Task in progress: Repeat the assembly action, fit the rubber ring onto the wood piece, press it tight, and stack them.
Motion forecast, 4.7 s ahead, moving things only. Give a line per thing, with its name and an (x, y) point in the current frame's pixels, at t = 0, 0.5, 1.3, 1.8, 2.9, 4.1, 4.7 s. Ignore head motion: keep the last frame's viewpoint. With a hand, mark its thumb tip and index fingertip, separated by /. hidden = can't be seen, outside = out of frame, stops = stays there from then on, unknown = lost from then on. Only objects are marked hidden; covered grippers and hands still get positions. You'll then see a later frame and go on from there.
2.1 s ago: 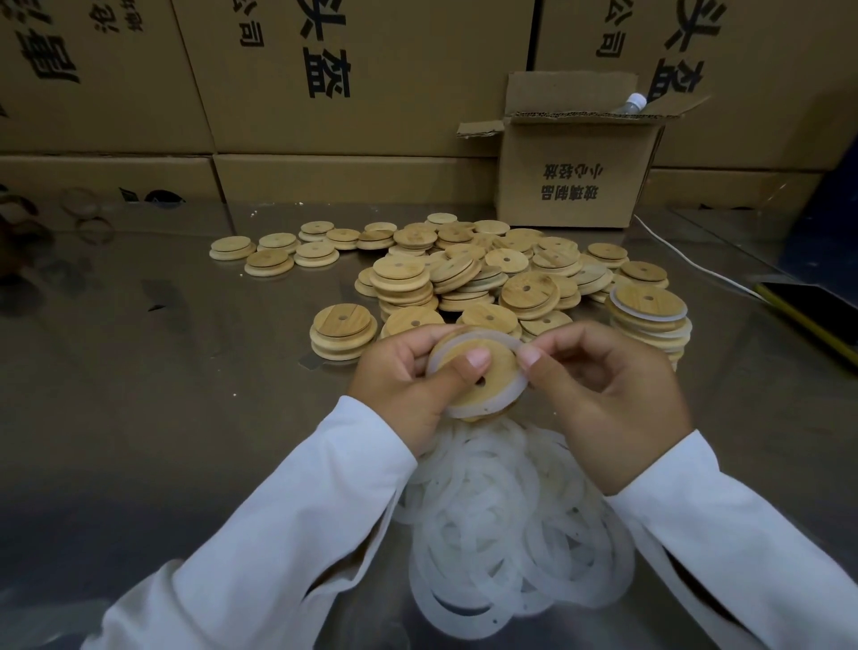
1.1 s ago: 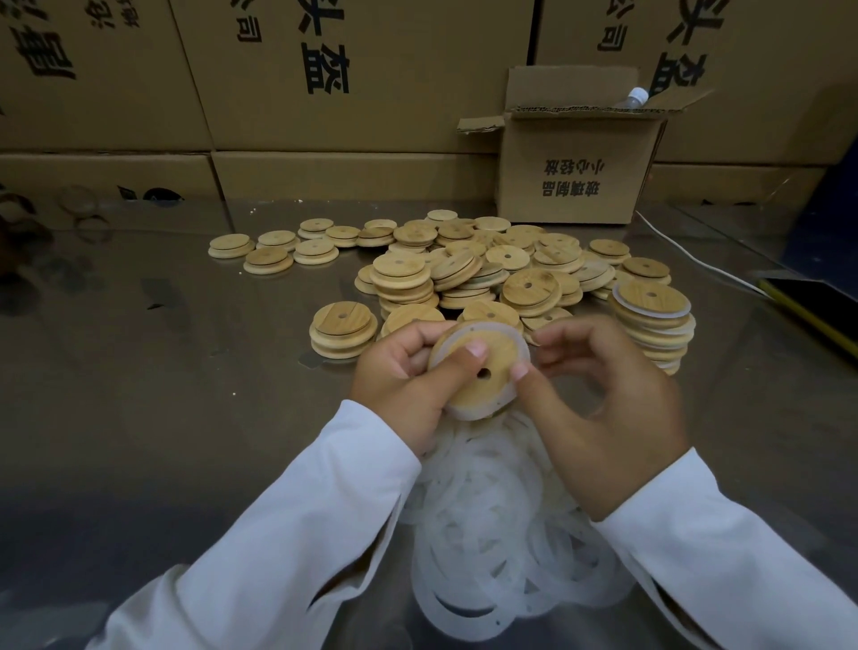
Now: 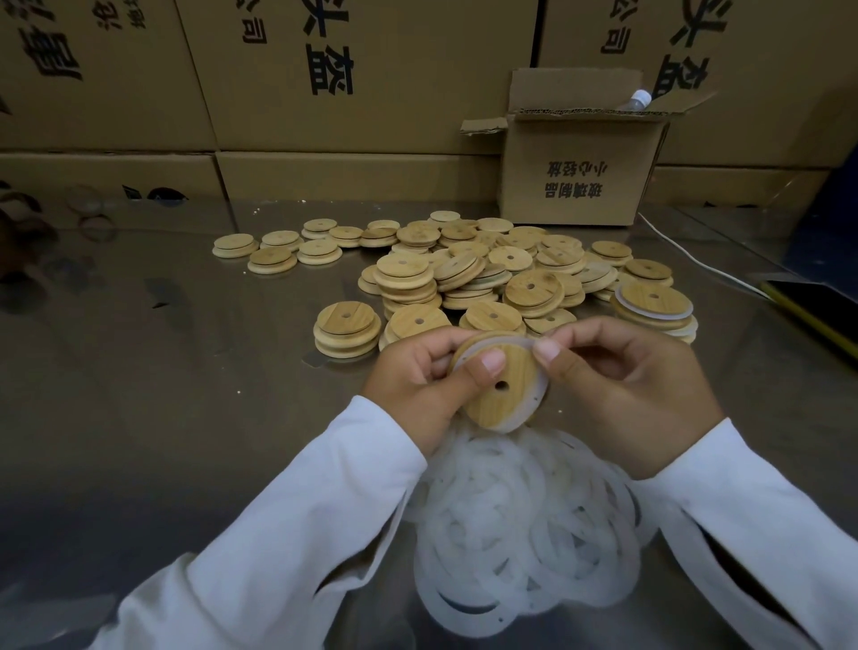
round wooden lid with hole: (500, 382) (498, 378) (489, 377) (486, 361) (470, 363) stops
translucent rubber ring: (501, 382) (498, 376) (490, 375) (486, 360) (474, 361) stops
left hand: (519, 360)/(512, 350) (496, 358)/(504, 346) (483, 352)/(498, 345) (477, 341)/(488, 333) (462, 338)/(475, 330) (477, 339)/(478, 329) (471, 336)/(472, 331)
right hand: (529, 343)/(536, 351) (530, 347)/(535, 352) (525, 352)/(528, 361) (522, 360)/(527, 371) (512, 372)/(524, 395) (516, 363)/(512, 382) (498, 387)/(512, 377)

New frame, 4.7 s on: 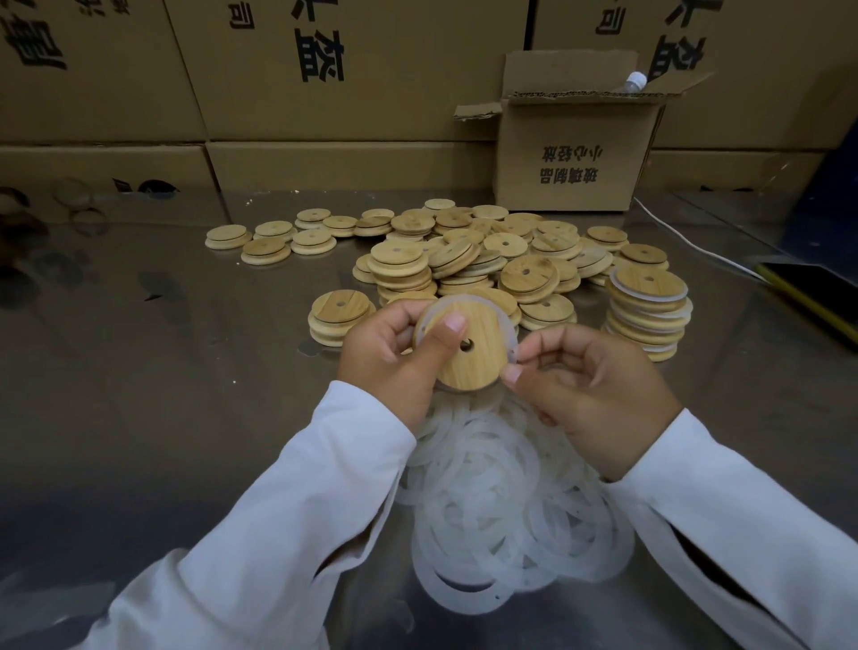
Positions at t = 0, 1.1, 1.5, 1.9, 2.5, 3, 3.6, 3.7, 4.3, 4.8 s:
round wooden lid with hole: (466, 343) (462, 344) (462, 346) (469, 349) (472, 351) (474, 347) (459, 322) (456, 315) (481, 340) (481, 347)
translucent rubber ring: (468, 342) (463, 342) (463, 345) (470, 348) (473, 350) (475, 344) (463, 319) (457, 311) (478, 335) (478, 343)
left hand: (464, 319)/(465, 315) (479, 322)/(462, 314) (479, 325)/(460, 318) (462, 327)/(471, 326) (468, 325)/(467, 320) (469, 322)/(469, 314) (437, 312)/(452, 298) (442, 318)/(451, 294) (507, 359)/(479, 321) (493, 364)/(479, 325)
right hand: (492, 370)/(506, 359) (498, 370)/(504, 363) (497, 370)/(500, 362) (503, 371)/(503, 364) (504, 378)/(512, 364) (510, 363)/(530, 353) (496, 350)/(504, 328) (500, 347)/(497, 314) (491, 362)/(501, 292) (488, 372)/(492, 287)

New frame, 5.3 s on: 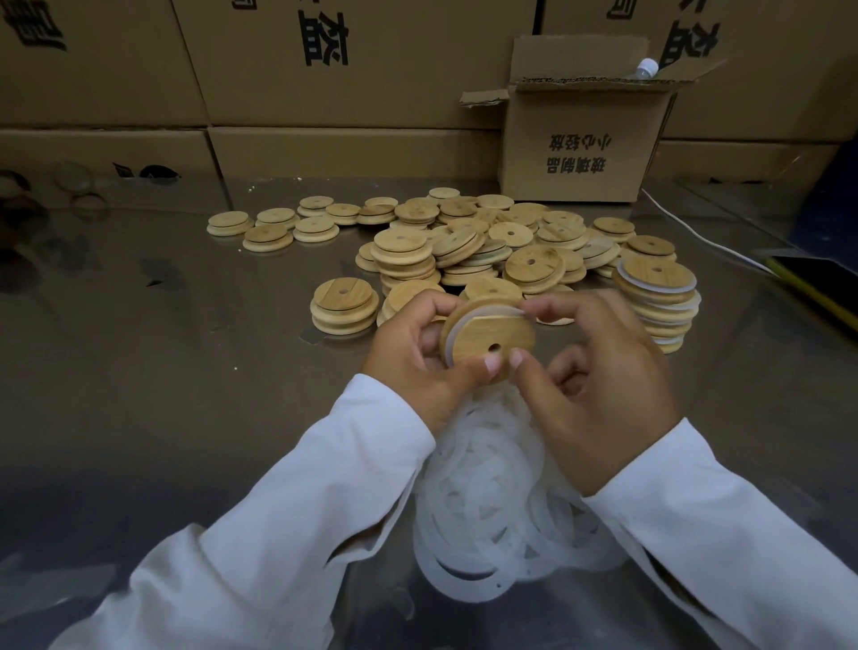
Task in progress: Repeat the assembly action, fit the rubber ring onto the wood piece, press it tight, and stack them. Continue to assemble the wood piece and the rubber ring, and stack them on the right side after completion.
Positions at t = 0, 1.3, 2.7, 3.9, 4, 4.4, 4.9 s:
round wooden lid with hole: (489, 340) (495, 352) (493, 346) (488, 341) (490, 341) (542, 309) (676, 253)
translucent rubber ring: (487, 338) (495, 349) (494, 346) (488, 341) (490, 341) (542, 309) (675, 257)
left hand: (508, 361)/(491, 318) (502, 367)/(496, 328) (493, 355)/(490, 321) (490, 350)/(485, 315) (490, 353)/(485, 320) (494, 346)/(481, 290) (396, 295)/(392, 273)
right hand: (507, 348)/(513, 310) (517, 357)/(530, 331) (537, 330)/(554, 320) (532, 317)/(535, 320) (542, 305)/(539, 305) (562, 295)/(564, 301) (694, 251)/(686, 273)

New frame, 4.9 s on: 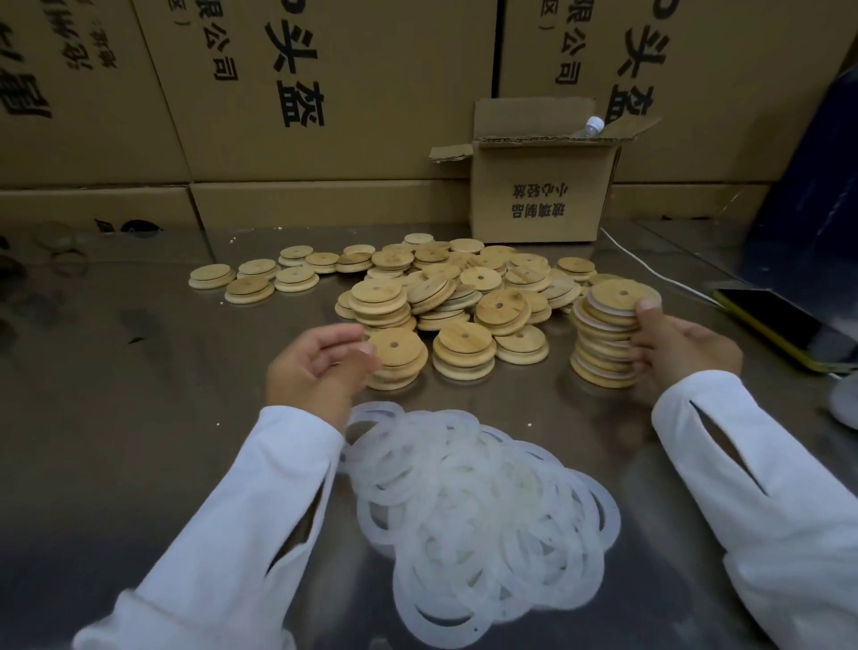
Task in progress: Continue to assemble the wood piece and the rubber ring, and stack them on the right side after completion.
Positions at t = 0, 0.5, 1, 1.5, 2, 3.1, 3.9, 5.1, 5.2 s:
round wooden lid with hole: (324, 352) (324, 352) (322, 355) (462, 372) (445, 375) (427, 386) (449, 392) stops
left hand: (372, 347)/(367, 327) (326, 344)/(303, 317) (349, 361)/(310, 326) (496, 411)/(471, 316) (447, 358)/(445, 355) (393, 325)/(435, 344) (442, 358)/(465, 348) (437, 355)/(454, 344) (438, 357)/(455, 345)
right hand: (640, 294)/(636, 313) (542, 333)/(558, 336) (494, 363)/(500, 358) (477, 353)/(466, 352) (487, 349)/(481, 379) (483, 380)/(473, 388) (487, 359)/(491, 369) (485, 365)/(490, 377) (485, 364)/(492, 377)

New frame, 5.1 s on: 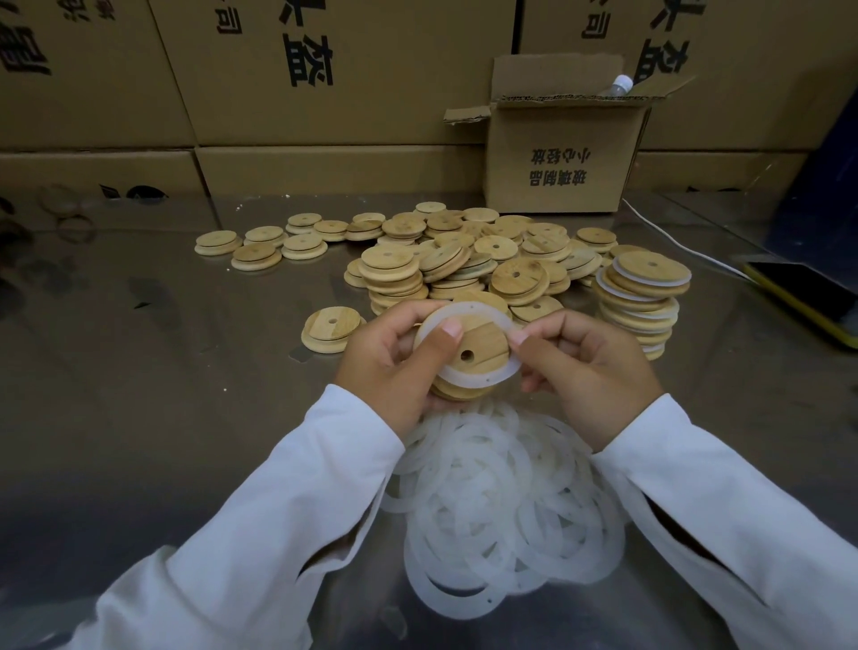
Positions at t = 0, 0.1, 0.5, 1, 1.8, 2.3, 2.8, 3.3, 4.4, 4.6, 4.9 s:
round wooden lid with hole: (468, 352) (470, 351) (455, 342) (460, 334) (477, 353) (472, 359) (464, 339) (459, 322) (488, 332) (485, 347) (483, 374)
translucent rubber ring: (469, 344) (471, 345) (460, 334) (460, 331) (477, 353) (472, 359) (466, 341) (461, 323) (488, 332) (488, 348) (485, 369)
left hand: (453, 321)/(471, 309) (454, 322)/(472, 311) (438, 309)/(459, 300) (444, 310)/(461, 295) (478, 341)/(484, 319) (470, 335)/(477, 330) (449, 323)/(469, 309) (440, 306)/(464, 292) (485, 338)/(470, 319) (483, 351)/(465, 323) (484, 347)/(493, 339)
right hand: (503, 332)/(509, 345) (504, 332)/(511, 344) (499, 333)/(508, 345) (498, 336)/(501, 344) (513, 324)/(515, 331) (508, 325)/(508, 339) (507, 315)/(505, 332) (501, 311)/(507, 328) (529, 314)/(526, 326) (520, 322)/(518, 331) (505, 341)/(502, 347)

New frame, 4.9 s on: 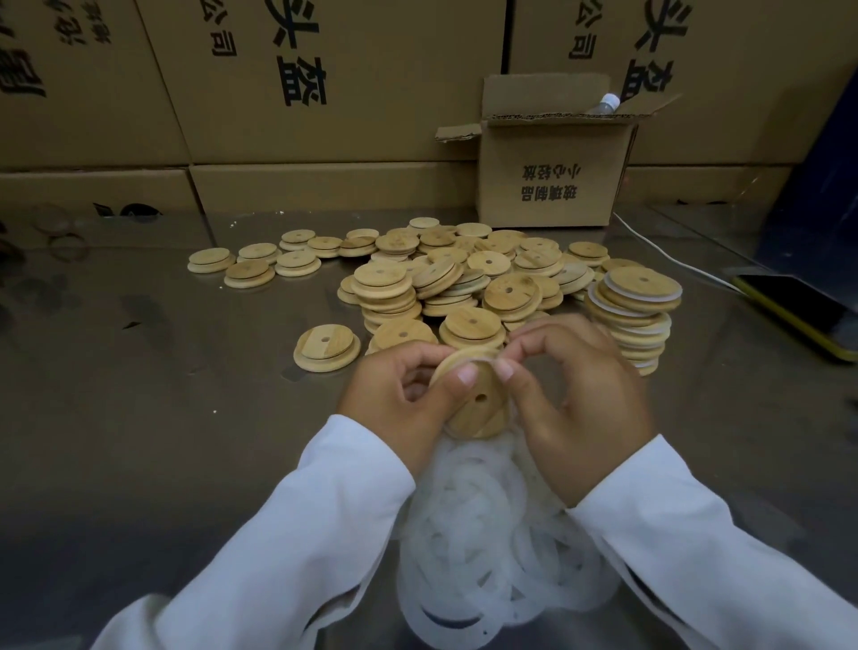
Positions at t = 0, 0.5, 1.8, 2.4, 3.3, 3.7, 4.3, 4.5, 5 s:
round wooden lid with hole: (476, 394) (468, 382) (476, 389) (466, 376) (473, 365) (472, 371) (468, 379) (473, 382) (474, 391)
translucent rubber ring: (477, 389) (474, 379) (477, 385) (466, 376) (475, 362) (472, 371) (471, 379) (474, 382) (474, 391)
left hand: (477, 367)/(486, 358) (462, 350)/(470, 340) (478, 372)/(490, 363) (465, 362)/(472, 351) (471, 353)/(481, 328) (476, 356)/(479, 335) (468, 354)/(476, 346) (469, 366)/(479, 354) (469, 364)/(477, 350)
right hand: (497, 360)/(495, 366) (502, 344)/(504, 355) (512, 353)/(514, 361) (510, 348)/(502, 348) (523, 334)/(520, 344) (516, 339)/(519, 351) (509, 349)/(510, 360) (506, 349)/(510, 359) (488, 377)/(484, 370)

